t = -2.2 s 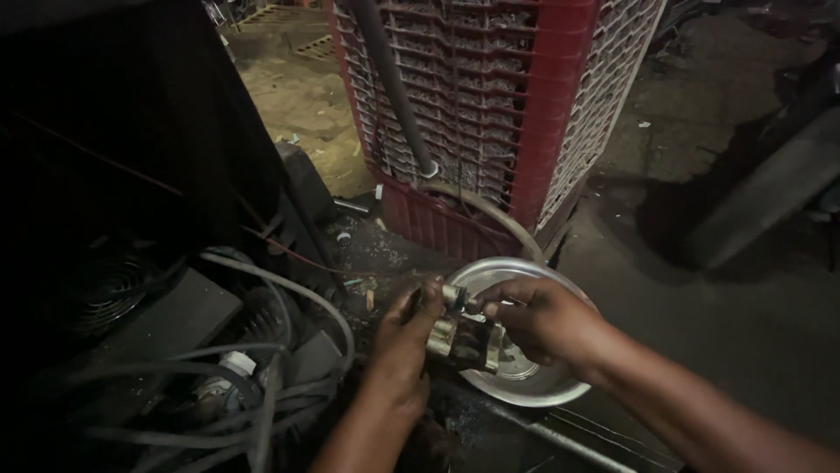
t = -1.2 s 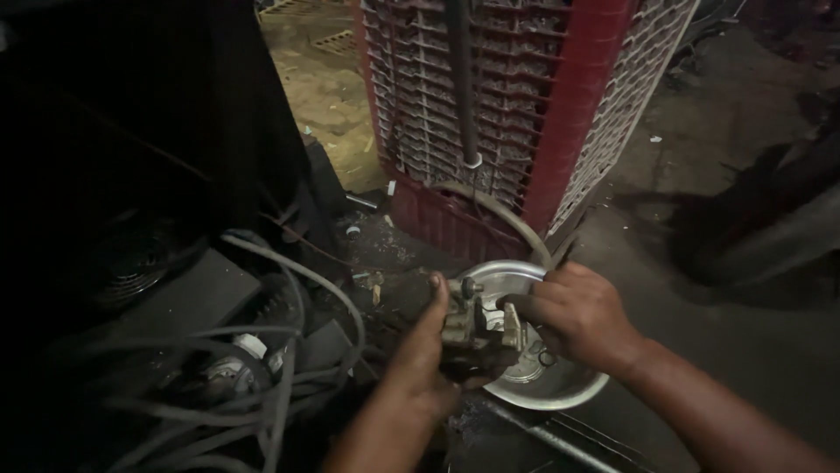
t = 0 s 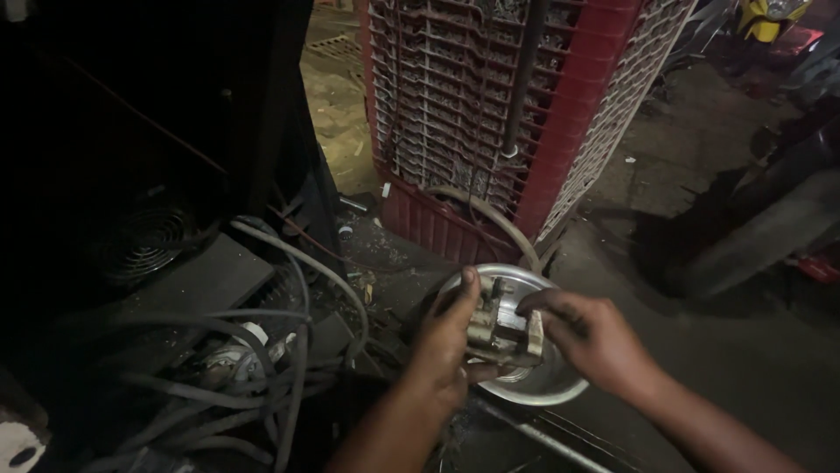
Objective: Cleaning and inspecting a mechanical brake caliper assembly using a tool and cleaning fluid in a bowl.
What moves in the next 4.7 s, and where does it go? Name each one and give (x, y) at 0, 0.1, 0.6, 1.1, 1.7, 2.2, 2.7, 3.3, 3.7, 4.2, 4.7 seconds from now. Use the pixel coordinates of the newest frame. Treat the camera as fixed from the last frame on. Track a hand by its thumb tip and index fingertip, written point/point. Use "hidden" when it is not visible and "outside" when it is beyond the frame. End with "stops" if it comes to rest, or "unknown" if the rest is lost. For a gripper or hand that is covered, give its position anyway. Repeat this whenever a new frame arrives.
metal brake caliper: (499, 328) (500, 325) (514, 333) (512, 321) (517, 321) (502, 320) (502, 318) (496, 316) (496, 320) stops
thin metal wire pick: hidden (525, 300) (581, 308) (580, 303) hidden hidden hidden hidden hidden hidden hidden
left hand: (463, 270)/(495, 298) (465, 270)/(490, 293) (485, 278)/(495, 271) (490, 296)/(496, 270) (490, 316)/(493, 283) (478, 306)/(483, 284) (471, 303)/(477, 282) (464, 301)/(473, 279) (469, 307)/(472, 286) stops
right hand: (541, 319)/(530, 302) (542, 313)/(531, 299) (606, 311)/(592, 304) (607, 312)/(604, 293) (572, 351)/(561, 324) (542, 374)/(518, 343) (553, 388)/(508, 342) (534, 375)/(504, 324) (538, 376)/(509, 339) (541, 370)/(513, 336) (544, 370)/(512, 334)

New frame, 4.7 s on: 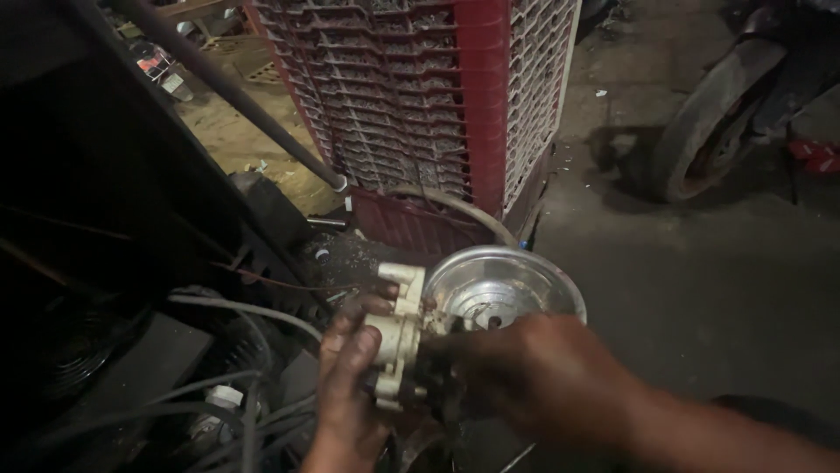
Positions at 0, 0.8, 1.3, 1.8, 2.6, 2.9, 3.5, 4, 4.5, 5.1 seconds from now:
metal brake caliper: (409, 342) (411, 343) (408, 340) (411, 343) (410, 334) (408, 331) (405, 330) (407, 337) (406, 332) (410, 321)
left hand: (371, 336)/(383, 312) (360, 319)/(381, 301) (358, 310)/(380, 297) (362, 311)/(383, 300) (377, 299)/(393, 288) (372, 303)/(391, 291) (364, 301)/(384, 296) (358, 295)/(401, 298) (370, 301)/(383, 292) (387, 314)/(374, 279)
right hand: (472, 385)/(432, 354) (463, 371)/(431, 349) (464, 343)/(442, 333) (463, 364)/(431, 342) (458, 336)/(432, 327) (457, 345)/(430, 334) (451, 346)/(419, 333) (465, 311)/(439, 307) (461, 335)/(446, 331) (473, 325)/(450, 309)

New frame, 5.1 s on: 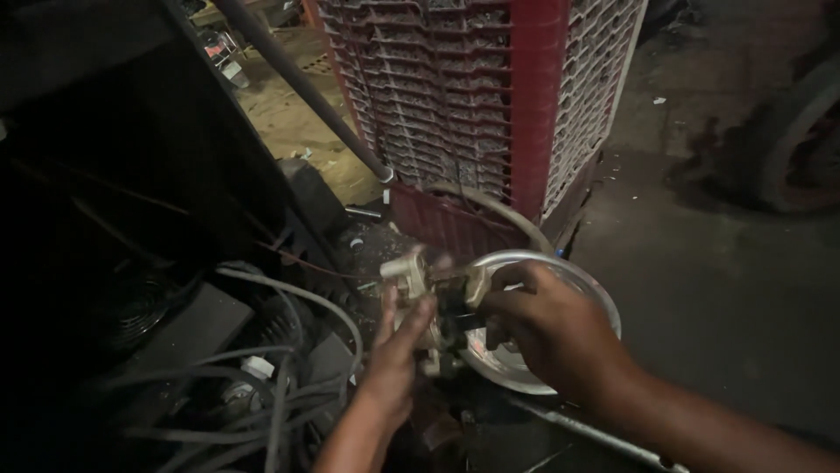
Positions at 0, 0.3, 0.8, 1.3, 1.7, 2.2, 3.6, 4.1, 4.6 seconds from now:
metal brake caliper: (437, 310) (435, 314) (421, 315) (412, 312) (410, 307) (407, 310) (389, 311) (385, 316) (394, 320)
thin metal wire pick: (461, 329) (459, 334) (454, 341) (448, 338) (444, 335) hidden hidden hidden hidden
left hand: (417, 299)/(405, 267) (430, 295)/(412, 273) (422, 295)/(409, 272) (389, 280)/(401, 268) (391, 283)/(388, 265) (392, 280)/(385, 266) (351, 275)/(368, 268) (338, 275)/(364, 270) (341, 275)/(394, 273)
right hand: (500, 319)/(479, 301) (503, 322)/(475, 311) (472, 352)/(454, 343) (455, 351)/(439, 336) (457, 348)/(442, 348) (453, 363)/(438, 342) (426, 374)/(419, 326) (446, 367)/(421, 326) (451, 365)/(427, 322)

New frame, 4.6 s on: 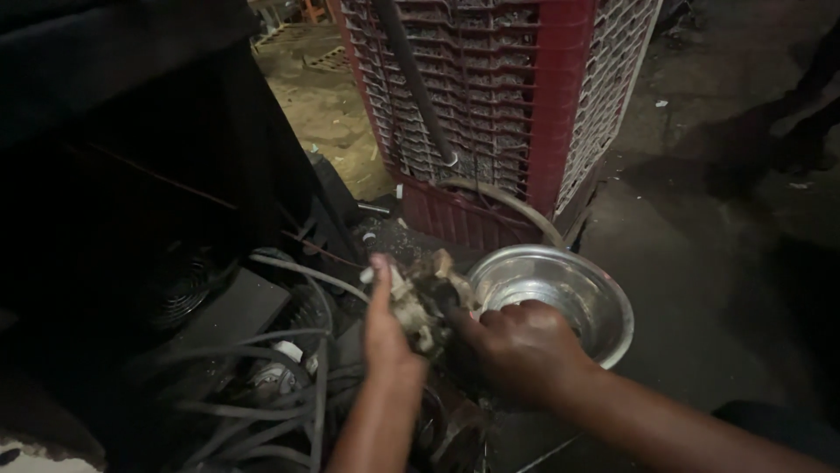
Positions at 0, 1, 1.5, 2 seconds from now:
metal brake caliper: (425, 302) (433, 301) (438, 303) (442, 303)
left hand: (375, 259)/(423, 258) (390, 261)/(417, 258) (412, 292)/(410, 266) (427, 294)/(415, 265)
right hand: (482, 344)/(457, 304) (482, 357)/(455, 312) (485, 334)/(472, 343) (490, 340)/(479, 350)

